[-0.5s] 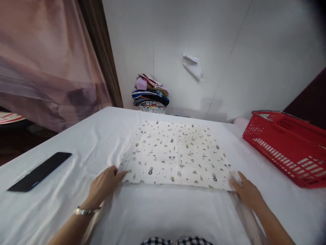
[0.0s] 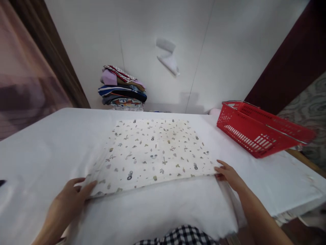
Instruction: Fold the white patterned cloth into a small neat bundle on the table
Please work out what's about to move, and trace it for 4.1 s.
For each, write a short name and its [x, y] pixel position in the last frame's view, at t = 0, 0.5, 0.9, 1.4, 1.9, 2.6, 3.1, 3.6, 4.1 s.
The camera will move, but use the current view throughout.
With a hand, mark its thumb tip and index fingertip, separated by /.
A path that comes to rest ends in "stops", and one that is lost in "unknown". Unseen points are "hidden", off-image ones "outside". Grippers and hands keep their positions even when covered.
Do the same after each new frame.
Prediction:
left hand: [93, 178]/[85, 181] [97, 182]/[89, 176] [150, 187]/[152, 179] [156, 182]/[157, 180] [161, 182]/[162, 178] [160, 181]/[165, 179] [165, 180]/[166, 181] [166, 181]/[167, 182] [162, 181]/[165, 181]
right hand: [215, 166]/[216, 160] [217, 166]/[217, 159] [196, 177]/[192, 174] [187, 174]/[182, 171] [177, 176]/[175, 176] [176, 175]/[176, 176] [177, 177]/[174, 176] stops

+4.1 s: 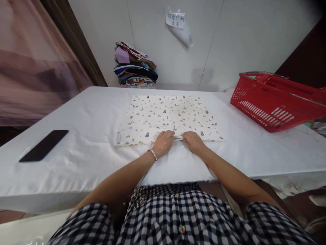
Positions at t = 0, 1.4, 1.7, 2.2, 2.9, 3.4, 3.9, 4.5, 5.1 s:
left hand: [172, 140]/[174, 141] [160, 142]/[163, 141] [153, 142]/[156, 141] [151, 142]/[153, 142] [152, 143]/[153, 142] [150, 142]/[153, 142] [149, 143]/[152, 144] [146, 144]/[151, 143] [136, 144]/[143, 142]
right hand: [184, 139]/[181, 139] [169, 141]/[168, 141] [168, 141]/[168, 141] [168, 140]/[169, 142] [168, 140]/[168, 142] [168, 141]/[168, 141] [161, 143]/[160, 141] [154, 144]/[156, 143] [154, 143]/[157, 143]

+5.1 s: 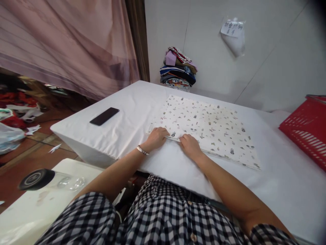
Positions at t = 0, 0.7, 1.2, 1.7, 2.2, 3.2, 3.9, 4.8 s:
left hand: [164, 137]/[170, 137] [171, 138]/[170, 138] [171, 138]/[171, 139] [171, 140]/[172, 135] [171, 137]/[170, 139] [170, 138]/[170, 139] [170, 140]/[168, 143] [168, 139]/[167, 142]

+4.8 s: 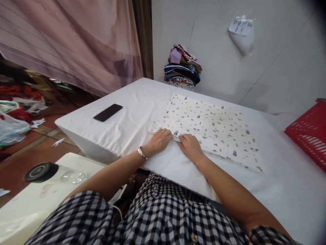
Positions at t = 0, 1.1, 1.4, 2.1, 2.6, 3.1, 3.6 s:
left hand: [171, 138]/[170, 141] [166, 137]/[166, 139] [166, 137]/[167, 139] [162, 136]/[164, 136] [158, 135]/[158, 139] [157, 136]/[159, 136] [165, 137]/[166, 136]
right hand: [178, 143]/[179, 139] [179, 142]/[178, 140] [179, 142]/[178, 138] [170, 138]/[171, 139] [170, 139]/[168, 137] [168, 140]/[167, 138] [170, 137]/[169, 135]

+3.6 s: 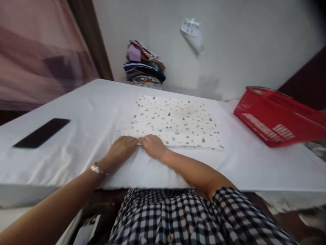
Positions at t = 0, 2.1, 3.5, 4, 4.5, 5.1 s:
left hand: [136, 145]/[138, 144] [135, 145]/[137, 141] [123, 145]/[131, 145] [127, 129]/[132, 126] [154, 104]/[150, 101] [149, 100]/[144, 98]
right hand: [143, 144]/[141, 142] [219, 145]/[223, 148] unknown

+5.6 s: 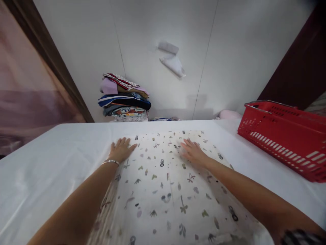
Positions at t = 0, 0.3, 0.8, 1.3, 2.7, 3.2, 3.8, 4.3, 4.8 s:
white patterned cloth: [169, 173] [169, 173] [169, 173] [169, 173] [169, 173] [169, 173] [178, 174] [177, 175] [171, 177]
right hand: [180, 152]/[180, 143] [167, 137]/[170, 132] [189, 134]/[192, 132] [199, 137]/[200, 135] [241, 196]/[233, 181] [256, 195]/[250, 184] [256, 199]/[251, 188] [254, 204]/[248, 189] [233, 225]/[222, 201]

